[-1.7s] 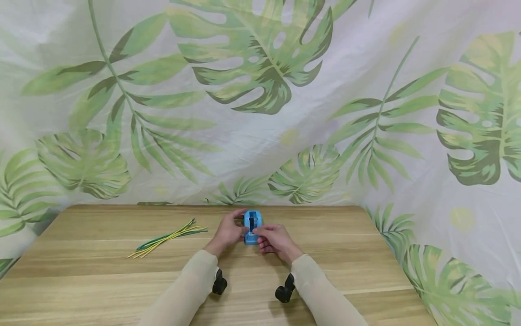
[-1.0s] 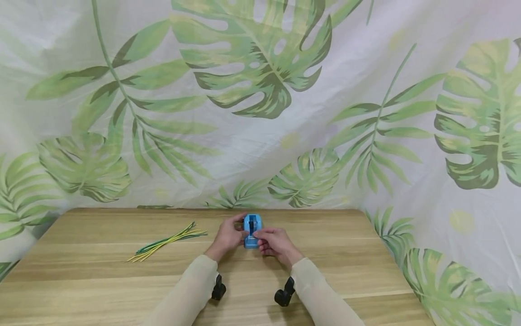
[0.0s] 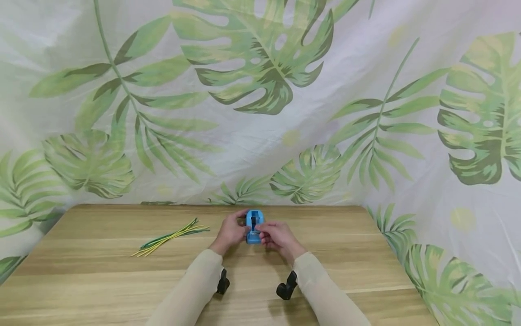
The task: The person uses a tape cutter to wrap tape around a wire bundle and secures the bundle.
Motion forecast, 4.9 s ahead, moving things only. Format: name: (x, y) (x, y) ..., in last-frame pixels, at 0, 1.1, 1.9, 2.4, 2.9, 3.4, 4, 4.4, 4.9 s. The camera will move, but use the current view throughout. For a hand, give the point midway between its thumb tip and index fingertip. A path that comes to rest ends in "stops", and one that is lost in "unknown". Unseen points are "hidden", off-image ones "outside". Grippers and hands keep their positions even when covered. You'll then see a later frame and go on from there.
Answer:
right hand: (247, 228) (247, 231) (246, 233) (246, 234) (246, 236) (246, 238) stops

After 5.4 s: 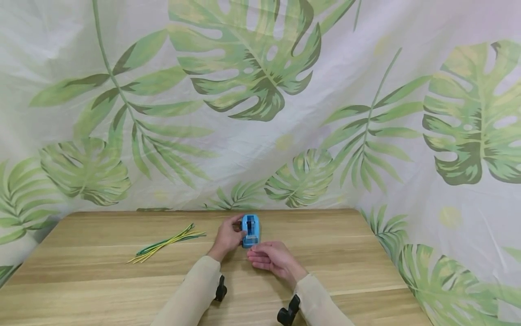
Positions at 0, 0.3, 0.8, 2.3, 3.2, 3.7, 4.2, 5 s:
strip of clear tape: (252, 242) (252, 242) (252, 243) (252, 247) (253, 249) stops
right hand: (242, 247) (242, 248) (242, 250) (243, 255) (243, 259) (242, 261) (242, 263) (243, 265)

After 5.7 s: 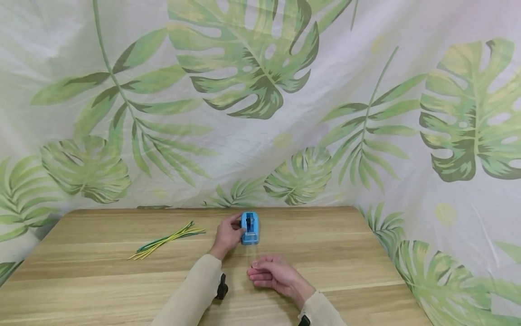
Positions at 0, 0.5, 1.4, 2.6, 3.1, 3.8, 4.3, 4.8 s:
left hand: (235, 220) (228, 221) (235, 220) (235, 220) (235, 220) (222, 218) (173, 220) (157, 232)

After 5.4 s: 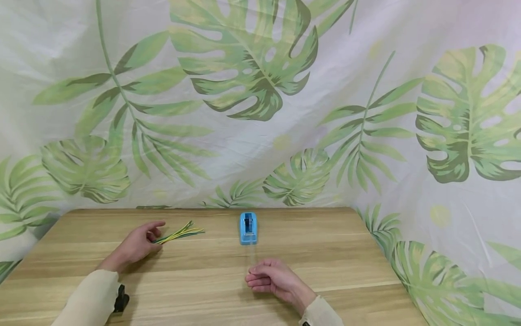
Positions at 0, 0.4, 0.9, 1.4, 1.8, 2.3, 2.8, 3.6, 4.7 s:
bundle of green and yellow wires: (165, 239) (164, 241) (166, 241) (164, 243) (162, 244) (170, 243) (173, 244) (172, 245) (222, 251)
left hand: (157, 234) (157, 241) (158, 244) (159, 246) (159, 247) (163, 246) (168, 240) (167, 245) (211, 250)
right hand: (239, 270) (240, 271) (239, 271) (238, 271) (238, 271) (239, 271) (239, 270) (239, 270) (247, 260)

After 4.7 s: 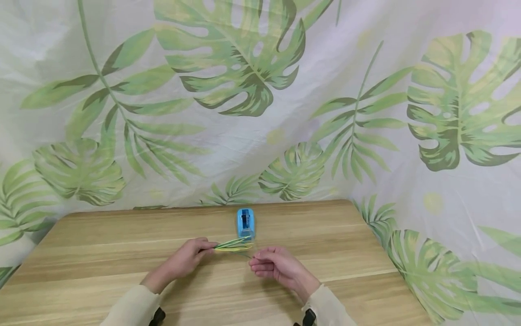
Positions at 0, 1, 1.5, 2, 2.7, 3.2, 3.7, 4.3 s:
bundle of green and yellow wires: (215, 247) (246, 256) (249, 257) (249, 256) (249, 255) stops
left hand: (208, 247) (240, 258) stops

